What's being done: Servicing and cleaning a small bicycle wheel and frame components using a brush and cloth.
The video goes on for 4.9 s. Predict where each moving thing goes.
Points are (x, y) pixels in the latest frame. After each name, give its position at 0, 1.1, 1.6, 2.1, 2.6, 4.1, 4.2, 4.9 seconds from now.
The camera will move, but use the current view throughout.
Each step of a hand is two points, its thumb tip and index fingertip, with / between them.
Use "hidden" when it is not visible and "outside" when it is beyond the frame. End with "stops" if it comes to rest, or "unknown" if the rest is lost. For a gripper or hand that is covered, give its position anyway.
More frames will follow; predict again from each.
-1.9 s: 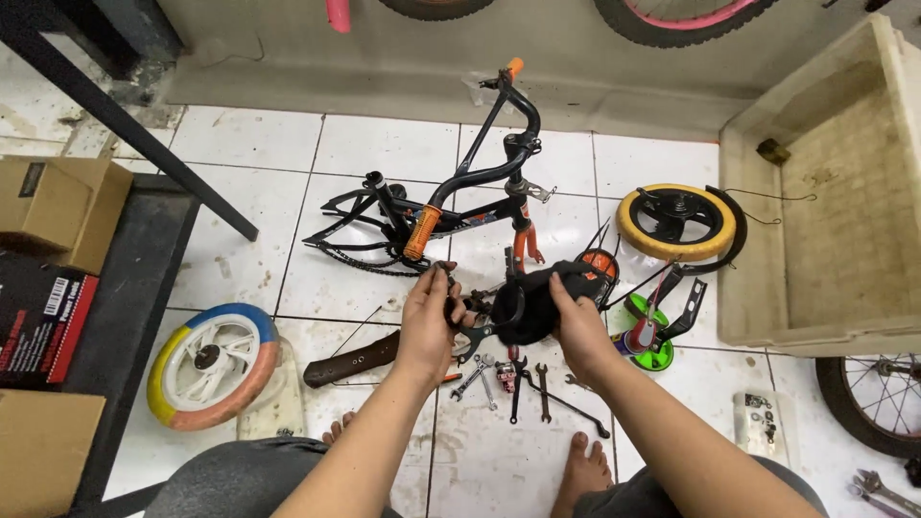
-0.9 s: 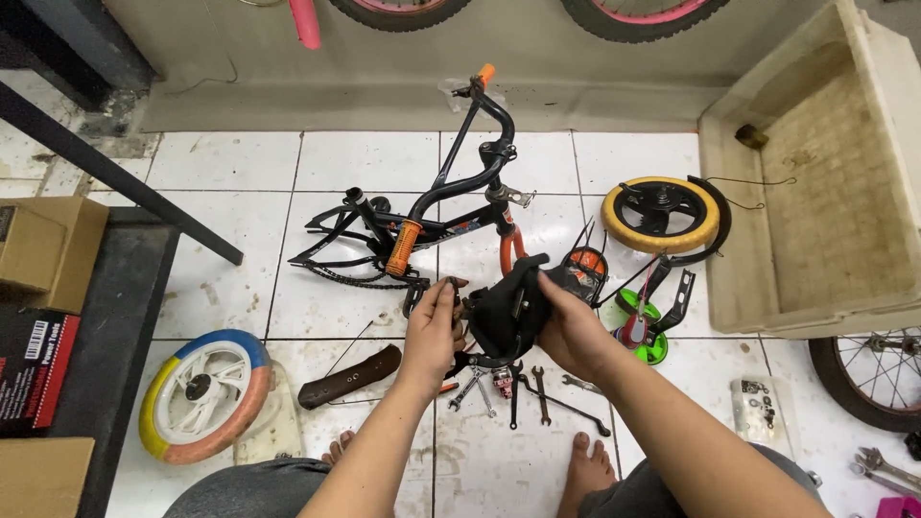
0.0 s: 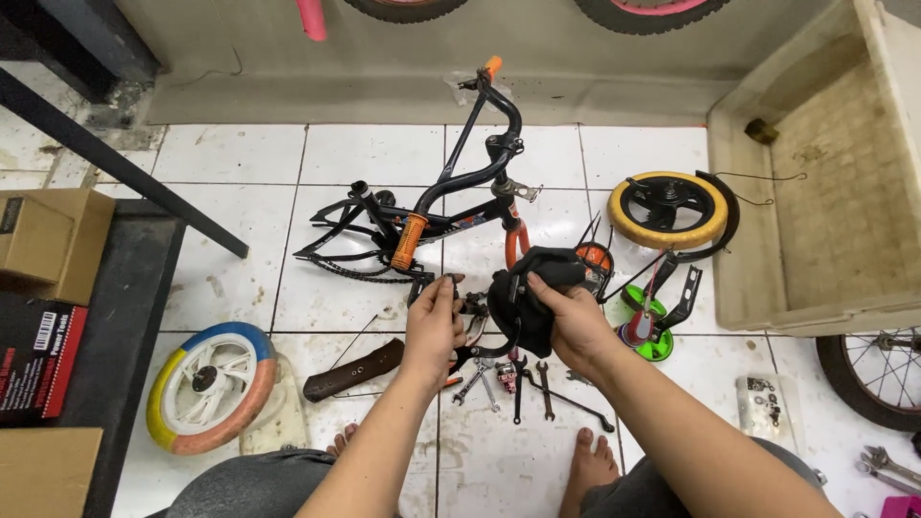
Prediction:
black cloth: (527, 296) (507, 302) (522, 283) (518, 285) (533, 259) (525, 285) (525, 282) (499, 306)
black brake caliper: (478, 319) (468, 326) (478, 330) (480, 331) (480, 301) (484, 313) (483, 310) (472, 337)
left hand: (445, 280)/(464, 278) (451, 288)/(470, 288) (449, 285)/(468, 282) (459, 283)/(470, 273) (463, 285)/(465, 273) (481, 288)/(478, 279) (481, 290)/(481, 283) (467, 294)/(481, 297)
right hand: (532, 277)/(528, 276) (515, 297)/(510, 284) (550, 269)/(532, 260) (529, 271)/(526, 275) (539, 265)/(540, 258) (533, 257)/(532, 261) (540, 257)/(537, 261) (500, 310)/(497, 301)

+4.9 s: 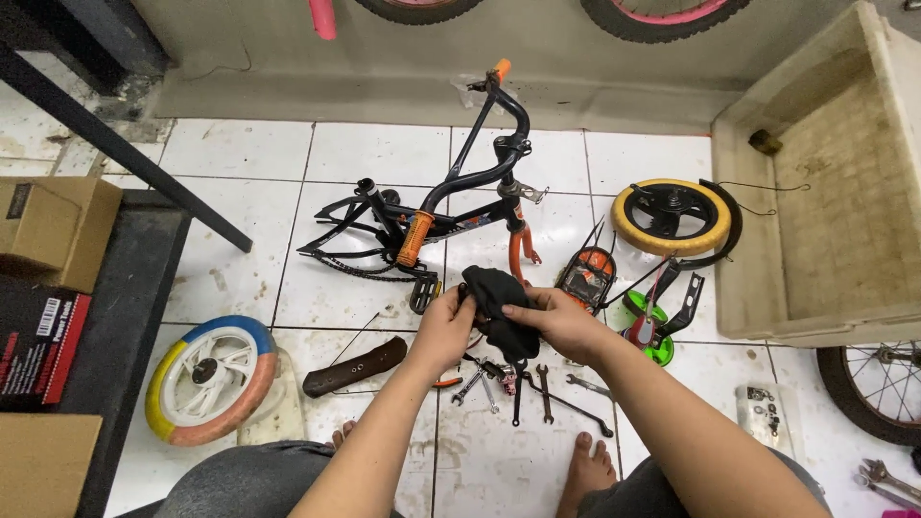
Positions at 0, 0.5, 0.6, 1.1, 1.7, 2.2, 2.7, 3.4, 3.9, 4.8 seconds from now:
black cloth: (501, 309) (540, 280) (553, 281) (509, 343) (480, 405) (494, 419) stops
black brake caliper: (475, 338) (470, 309) (469, 309) (466, 323) (457, 322) (460, 323) (475, 317) (558, 292) (553, 284) (541, 279)
left hand: (471, 295)/(485, 299) (462, 284)/(470, 286) (456, 285)/(461, 282) (463, 319)/(449, 299) (454, 330)/(438, 313) (463, 351)/(447, 326) (492, 330)/(480, 307) (531, 282)/(530, 289) (530, 273)/(532, 286) (540, 291)/(538, 300)
right hand: (504, 312)/(500, 303) (567, 259)/(569, 261) (570, 249)/(587, 265) (509, 352)/(513, 352) (489, 424)/(486, 413) (474, 356)/(478, 345) (455, 302)/(465, 326) (551, 276)/(545, 274) (556, 273)/(551, 267) (545, 246)/(543, 284)

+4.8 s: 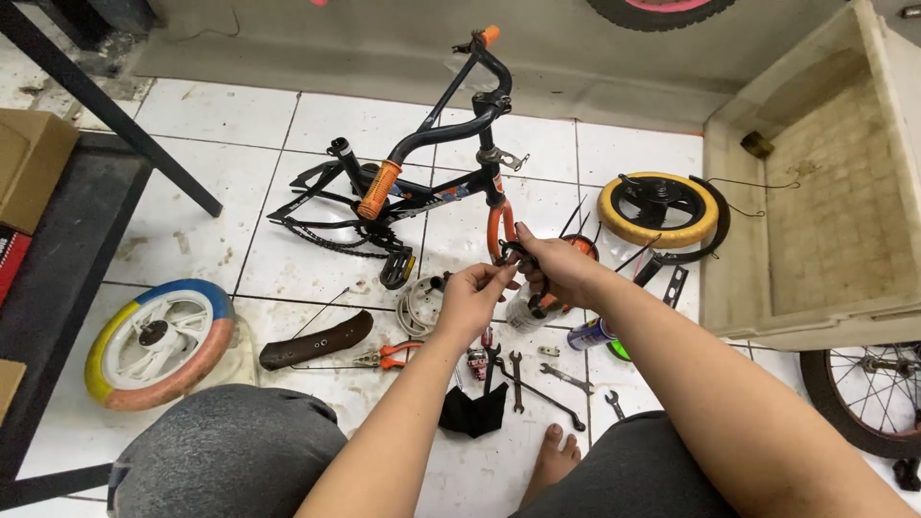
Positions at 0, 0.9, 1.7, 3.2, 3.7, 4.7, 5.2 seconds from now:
black brake caliper: (514, 256) (511, 267) (502, 280) (435, 261) (435, 273) (428, 256) (420, 259)
left hand: (512, 269)/(511, 279) (493, 274)/(495, 256) (486, 286)/(491, 265) (345, 285)/(345, 248) (342, 280)/(341, 246) (340, 284)/(333, 251) (336, 285)/(327, 251)
right hand: (519, 220)/(516, 262) (515, 224)/(510, 280) (494, 239)/(506, 288) (440, 281)/(440, 268) (445, 294)/(440, 283) (433, 295)/(422, 269) (420, 311)/(410, 274)

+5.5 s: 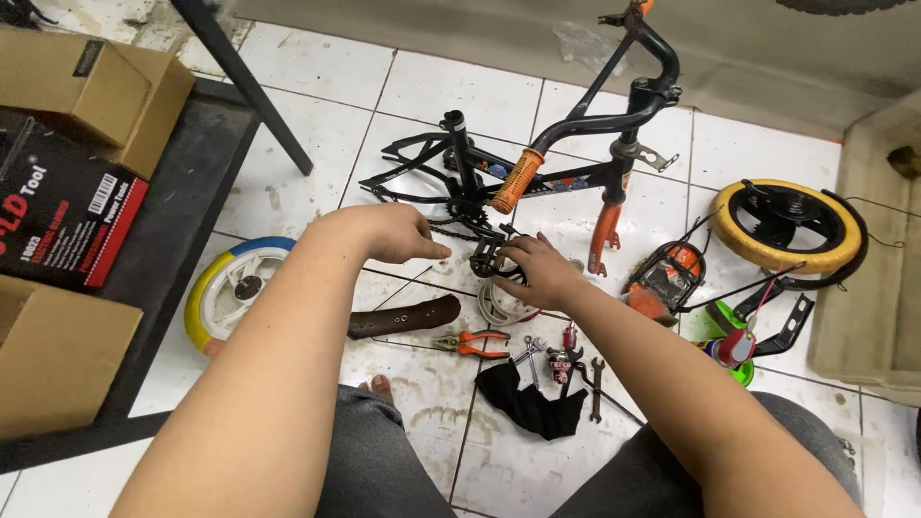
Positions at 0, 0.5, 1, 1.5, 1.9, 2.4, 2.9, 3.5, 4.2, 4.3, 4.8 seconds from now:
white wheel with blue, yellow and pink tire: (245, 294) (245, 294) (245, 294) (245, 294) (236, 278) (223, 269) (291, 241) (484, 316) (548, 303) stops
left hand: (439, 253)/(421, 249) (368, 260)/(367, 269) (330, 255)/(325, 243) (269, 262)/(256, 260) (265, 264)/(248, 266) (260, 258)/(244, 261) (285, 256)/(261, 252) (430, 280)/(392, 266) (512, 273)/(478, 234) (514, 278)/(481, 239) (522, 275)/(491, 241)
right hand: (497, 281)/(499, 252) (504, 271)/(500, 260) (471, 279)/(464, 259) (310, 301)/(345, 292) (279, 310)/(315, 315) (281, 297)/(309, 293) (358, 256)/(388, 254) (573, 309)/(562, 311) (539, 411)/(532, 390) (534, 431)/(521, 407) (542, 415)/(547, 401)

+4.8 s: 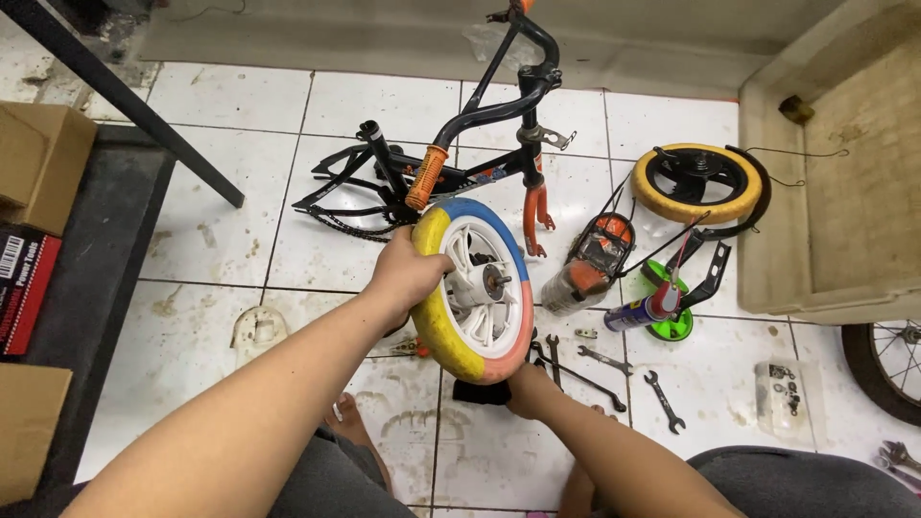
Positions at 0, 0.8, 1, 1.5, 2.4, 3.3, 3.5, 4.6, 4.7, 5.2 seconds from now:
black cloth: (484, 391) (577, 291) (557, 275) (643, 304) hidden (621, 312) (620, 311) (605, 270) (605, 270) hidden
white wheel with blue, yellow and pink tire: (473, 289) (504, 285) (507, 271) (495, 274) (502, 275) (501, 276) stops
left hand: (451, 267)/(421, 239) (494, 262)/(456, 222) (499, 249)/(455, 208) (491, 261)/(450, 212) (496, 262)/(463, 218) (498, 265)/(460, 218) stops
right hand: (511, 399)/(514, 384) (557, 270)/(566, 259) (539, 269)/(544, 244) (605, 252)/(617, 253) (608, 290)/(612, 296) (604, 274)/(607, 262) (599, 273)/(601, 261) (605, 279)/(602, 265) (604, 277)/(601, 264) (600, 272)/(598, 259)

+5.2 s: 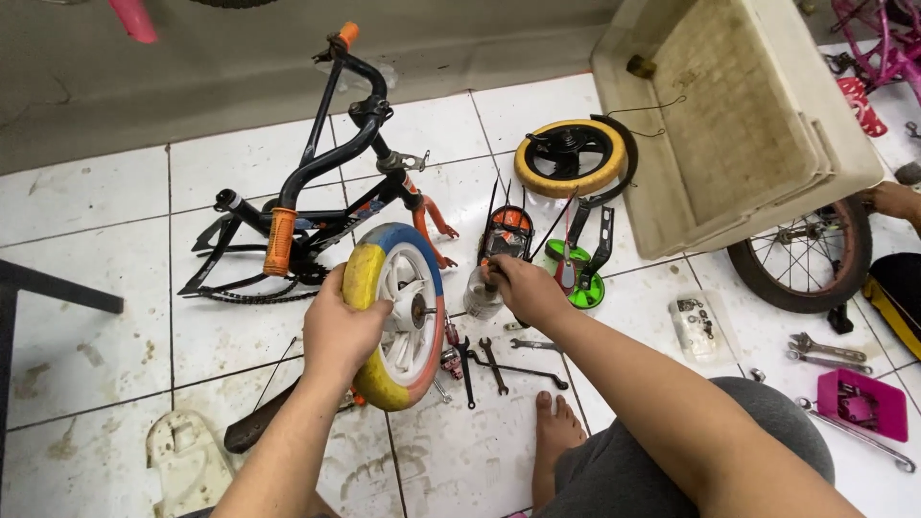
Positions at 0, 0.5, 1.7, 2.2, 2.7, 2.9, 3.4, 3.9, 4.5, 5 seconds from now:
black cloth: hidden hidden (514, 305) (520, 310) (521, 304) (521, 304) (525, 274) (549, 213) (501, 235) (495, 248)
white wheel with blue, yellow and pink tire: (396, 315) (395, 312) (398, 310) (396, 312) (397, 309) (396, 309) (400, 308) (387, 247) (366, 257) (387, 281)
wooden-handled brush: (491, 279) (489, 282) (490, 267) (496, 270) (500, 268) (499, 269) (513, 245) (518, 169) (457, 193) (457, 208)
left hand: (388, 306)/(344, 266) (388, 302)/(346, 263) (391, 303)/(347, 265) (390, 302)/(346, 265) (390, 303)/(347, 264) (390, 299)/(347, 263) (394, 298)/(350, 260) (339, 236)/(290, 203) (315, 247)/(272, 216) (345, 262)/(305, 240)
right hand: (496, 273)/(492, 261) (492, 272)/(488, 260) (495, 259)/(496, 244) (501, 262)/(499, 249) (503, 256)/(502, 243) (503, 260)/(503, 245) (531, 225)/(537, 215) (601, 142)/(591, 143) (520, 140)/(515, 140) (500, 159)/(494, 158)

